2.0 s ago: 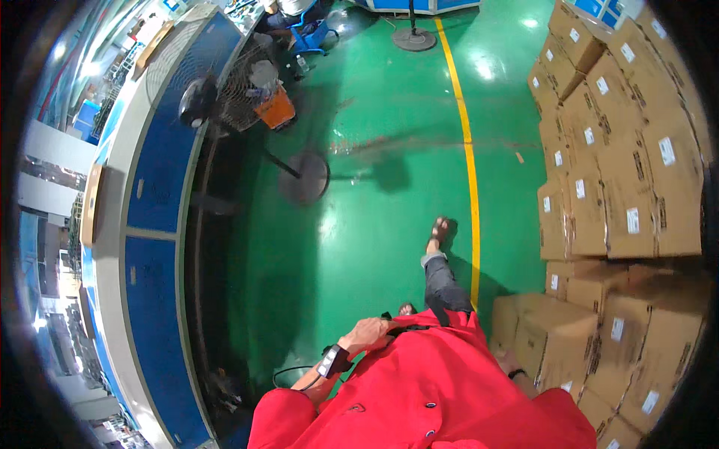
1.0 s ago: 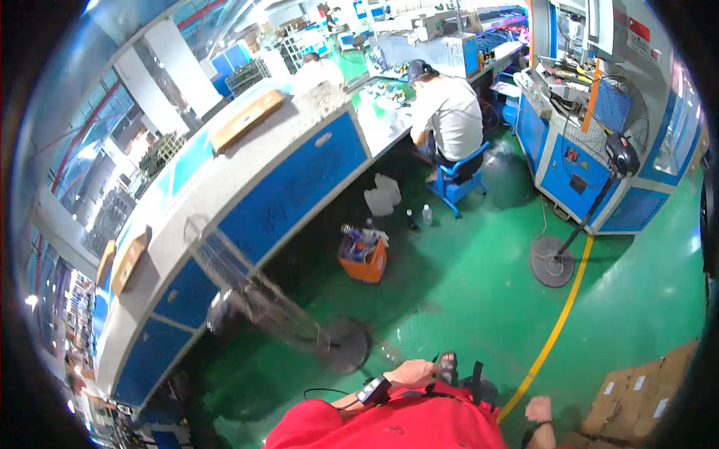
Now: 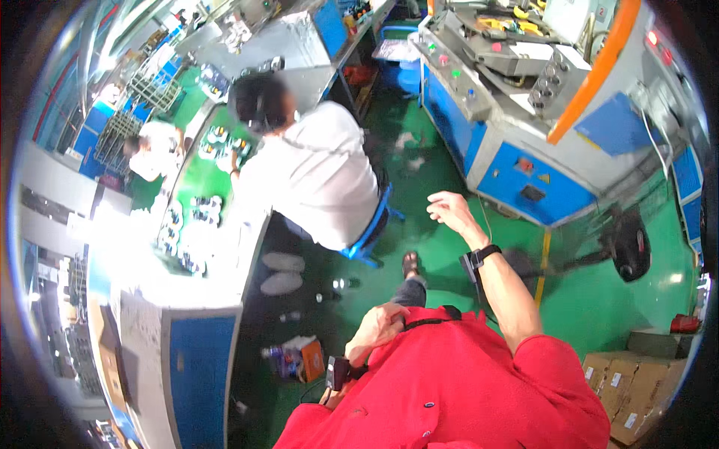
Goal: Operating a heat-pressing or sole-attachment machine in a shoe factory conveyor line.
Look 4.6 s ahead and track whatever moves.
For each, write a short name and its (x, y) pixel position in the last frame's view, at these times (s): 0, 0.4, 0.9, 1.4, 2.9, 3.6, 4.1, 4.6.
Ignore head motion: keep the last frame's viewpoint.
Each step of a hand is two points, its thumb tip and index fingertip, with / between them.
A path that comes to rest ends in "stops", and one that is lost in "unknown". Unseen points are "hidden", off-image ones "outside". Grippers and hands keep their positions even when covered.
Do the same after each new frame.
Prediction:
left hand: (398, 321)/(406, 314) (432, 176)/(433, 173) (392, 70)/(388, 65) (316, 14)/(303, 7) (312, 17)/(308, 8) stops
right hand: (432, 209)/(430, 200) (477, 125)/(476, 126) (471, 75)/(475, 81) (437, 51)/(438, 54) (387, 28)/(389, 31) (398, 20)/(399, 22) (399, 19)/(400, 22) (377, 6)/(380, 8)

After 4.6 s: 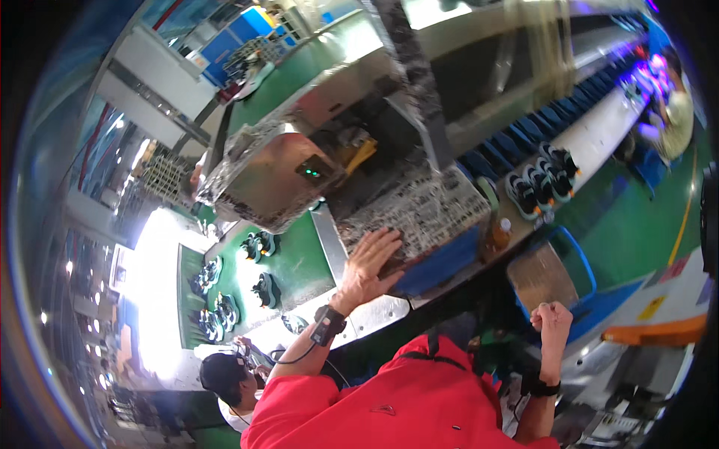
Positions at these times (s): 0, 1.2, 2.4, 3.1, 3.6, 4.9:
black and mint sneaker: outside outside outside outside outside (366, 329)
black and mint sneaker: hidden (264, 78) outside hidden hidden hidden
left hand: (398, 273)/(399, 241) (379, 265)/(385, 233) outside outside outside (360, 333)/(361, 330)
right hand: (544, 304)/(542, 315) (269, 61)/(250, 71) outside unknown

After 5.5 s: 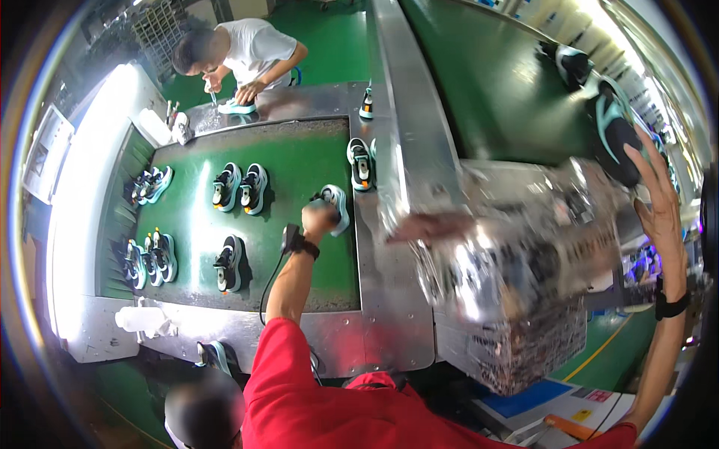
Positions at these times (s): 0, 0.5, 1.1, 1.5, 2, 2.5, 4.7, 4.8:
black and mint sneaker: (330, 209) hidden hidden hidden hidden hidden (331, 174) (331, 174)
black and mint sneaker: (616, 129) (615, 124) outside outside outside outside hidden hidden
black and mint sneaker: hidden hidden hidden hidden outside outside (304, 252) (305, 252)
left hand: (332, 211)/(327, 212) (371, 266)/(373, 256) outside/(559, 440) outside outside outside (319, 272)/(298, 264) (319, 272)/(298, 264)
right hand: (647, 193)/(638, 146) (627, 143)/(636, 116) outside outside outside outside (599, 78)/(613, 61) (598, 81)/(611, 67)

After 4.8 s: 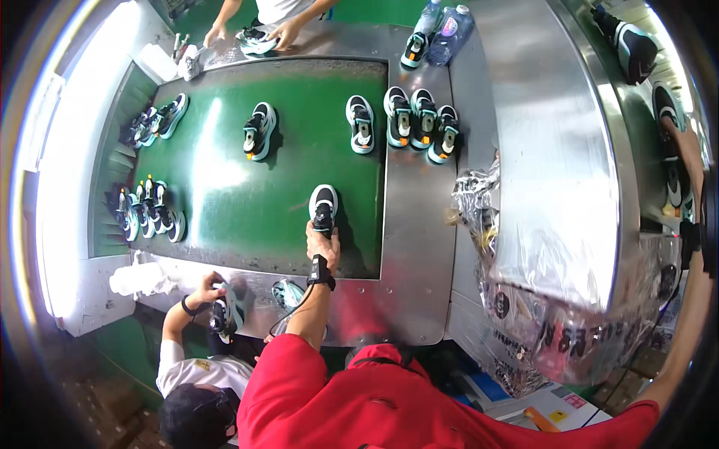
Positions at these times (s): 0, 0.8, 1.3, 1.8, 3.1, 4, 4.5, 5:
black and mint sneaker: (324, 211) hidden hidden hidden hidden hidden hidden (311, 219)
black and mint sneaker: (667, 112) outside outside outside outside outside outside hidden
black and mint sneaker: hidden hidden outside outside outside outside outside (413, 376)
left hand: (334, 231)/(312, 220) (542, 425)/(555, 392) outside outside (505, 443)/(509, 436) outside/(489, 447) (465, 443)/(472, 433) (394, 340)/(393, 333)
right hand: (666, 114)/(678, 106) outside/(618, 425) outside outside outside outside outside outside

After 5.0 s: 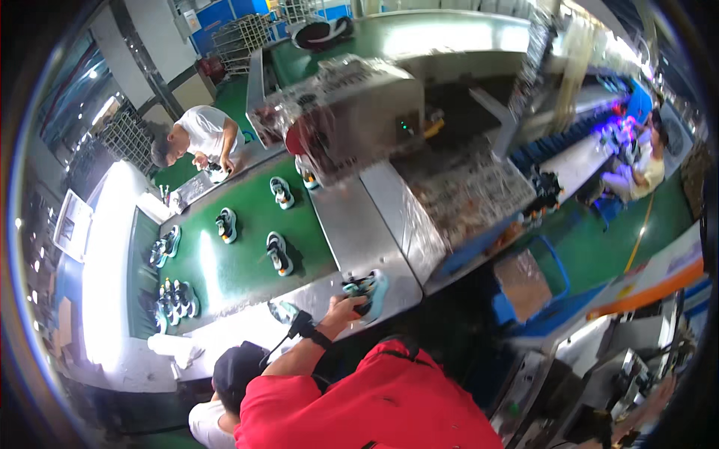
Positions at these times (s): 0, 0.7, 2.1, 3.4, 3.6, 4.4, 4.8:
black and mint sneaker: (365, 294) (261, 207) hidden hidden hidden (278, 190) (278, 190)
black and mint sneaker: (322, 34) (322, 34) (603, 357) (598, 444) (593, 438) (591, 439) hidden
black and mint sneaker: hidden hidden hidden (611, 417) (616, 375) (437, 332) (319, 260)
left hand: (365, 299)/(365, 298) (269, 213)/(259, 220) (599, 342)/(604, 350) (578, 405)/(578, 397) (571, 355)/(571, 343) (418, 335)/(414, 331) (322, 269)/(318, 268)
right hand: (664, 368)/(673, 363) (317, 39)/(300, 29) (616, 401)/(620, 375) (592, 443)/outside (588, 440)/outside (533, 390)/(534, 388) (576, 176)/(580, 172)

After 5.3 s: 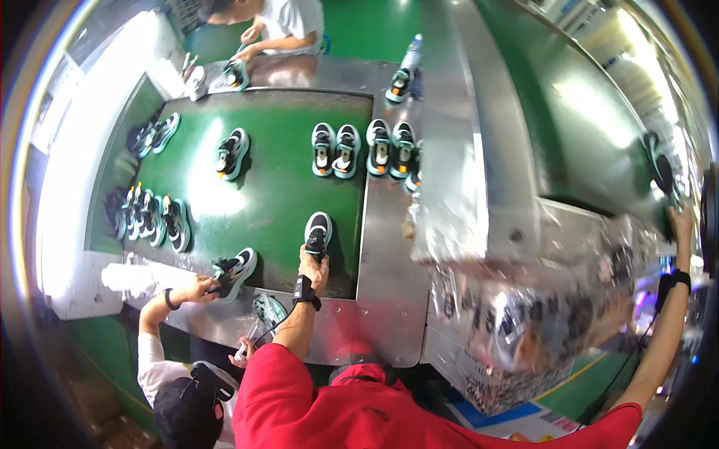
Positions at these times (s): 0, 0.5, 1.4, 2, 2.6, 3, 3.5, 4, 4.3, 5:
black and mint sneaker: (317, 237) (285, 242) hidden hidden hidden hidden hidden (274, 250) stops
black and mint sneaker: (659, 164) (650, 155) outside outside outside outside outside outside hidden hidden
black and mint sneaker: hidden hidden hidden outside outside outside outside outside (373, 369) (260, 168)
left hand: (324, 257)/(306, 245) (293, 261)/(276, 249) (536, 421)/(534, 427) outside outside outside outside/(481, 445) (416, 440)/(415, 431) (362, 350)/(360, 344) (271, 175)/(259, 170)
right hand: (673, 208)/(682, 200) (657, 170)/(660, 170) outside outside outside outside outside outside outside (636, 159)/(640, 110)

